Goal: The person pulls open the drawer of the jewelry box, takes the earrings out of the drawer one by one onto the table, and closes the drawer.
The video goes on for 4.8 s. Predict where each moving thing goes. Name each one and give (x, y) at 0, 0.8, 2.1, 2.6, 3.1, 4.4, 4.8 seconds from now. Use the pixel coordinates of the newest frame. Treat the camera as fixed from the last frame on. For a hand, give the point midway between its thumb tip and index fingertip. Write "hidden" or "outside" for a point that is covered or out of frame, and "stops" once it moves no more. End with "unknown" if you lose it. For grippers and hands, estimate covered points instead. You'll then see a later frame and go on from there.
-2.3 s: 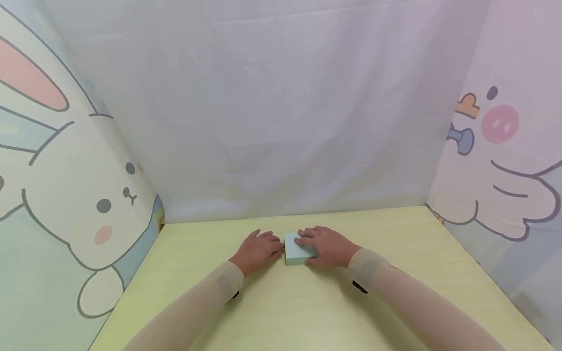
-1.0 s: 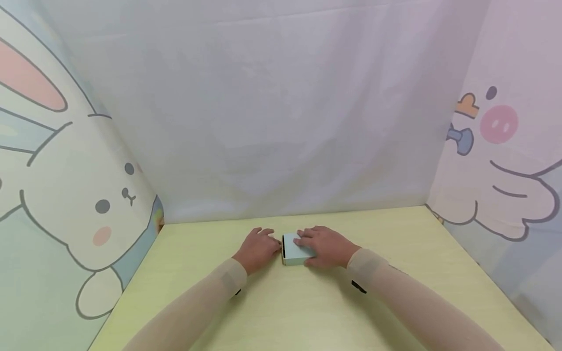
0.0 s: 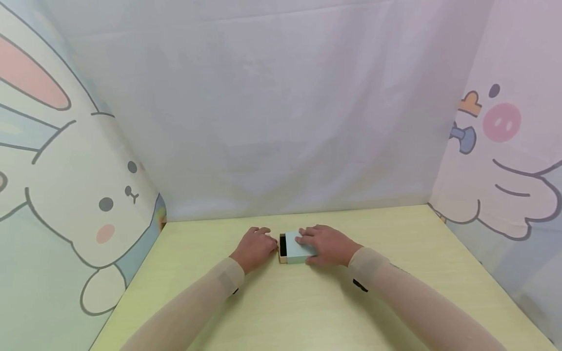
left hand: (273, 252) (271, 252) (267, 253) (267, 253) (266, 253) (261, 254) (260, 254)

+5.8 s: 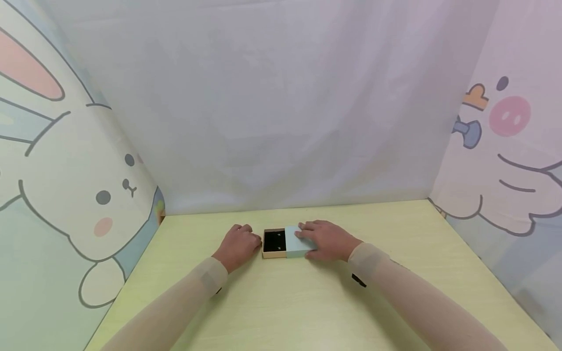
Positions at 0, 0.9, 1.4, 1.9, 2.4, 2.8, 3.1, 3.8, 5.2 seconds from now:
left hand: (256, 250) (257, 251) (255, 245) (261, 239) (267, 238) (271, 237) (272, 237) stops

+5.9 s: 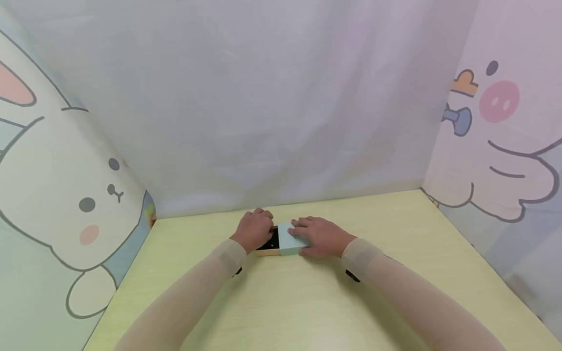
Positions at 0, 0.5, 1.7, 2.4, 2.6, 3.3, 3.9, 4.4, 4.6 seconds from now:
left hand: (270, 236) (270, 236) (267, 233) (267, 236) (267, 239) (272, 248) (278, 264) (282, 277) (283, 279)

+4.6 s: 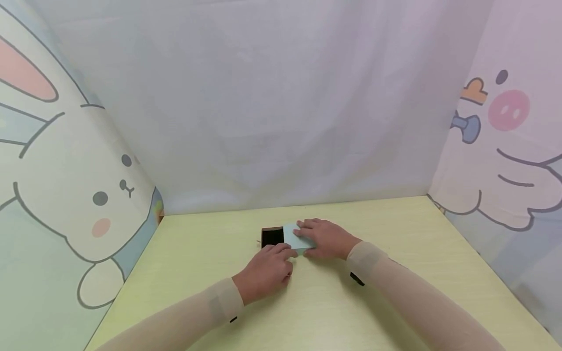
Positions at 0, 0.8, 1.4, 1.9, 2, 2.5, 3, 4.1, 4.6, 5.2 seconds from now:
left hand: (288, 279) (286, 280) (282, 264) (270, 247) (269, 246) (274, 247) (277, 249) (273, 248) (273, 246) (276, 243)

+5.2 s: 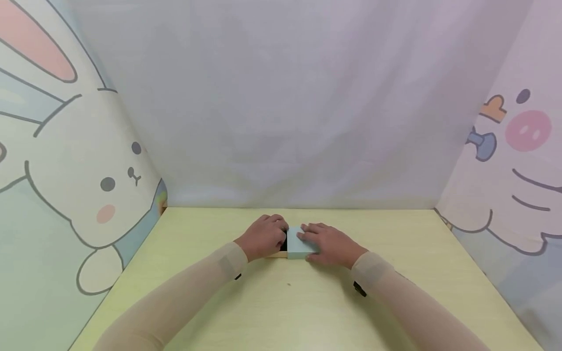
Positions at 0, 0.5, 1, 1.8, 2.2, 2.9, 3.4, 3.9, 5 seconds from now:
left hand: (280, 246) (280, 243) (284, 244) (289, 256) (292, 263) (298, 275) (300, 277) (300, 280) (304, 285)

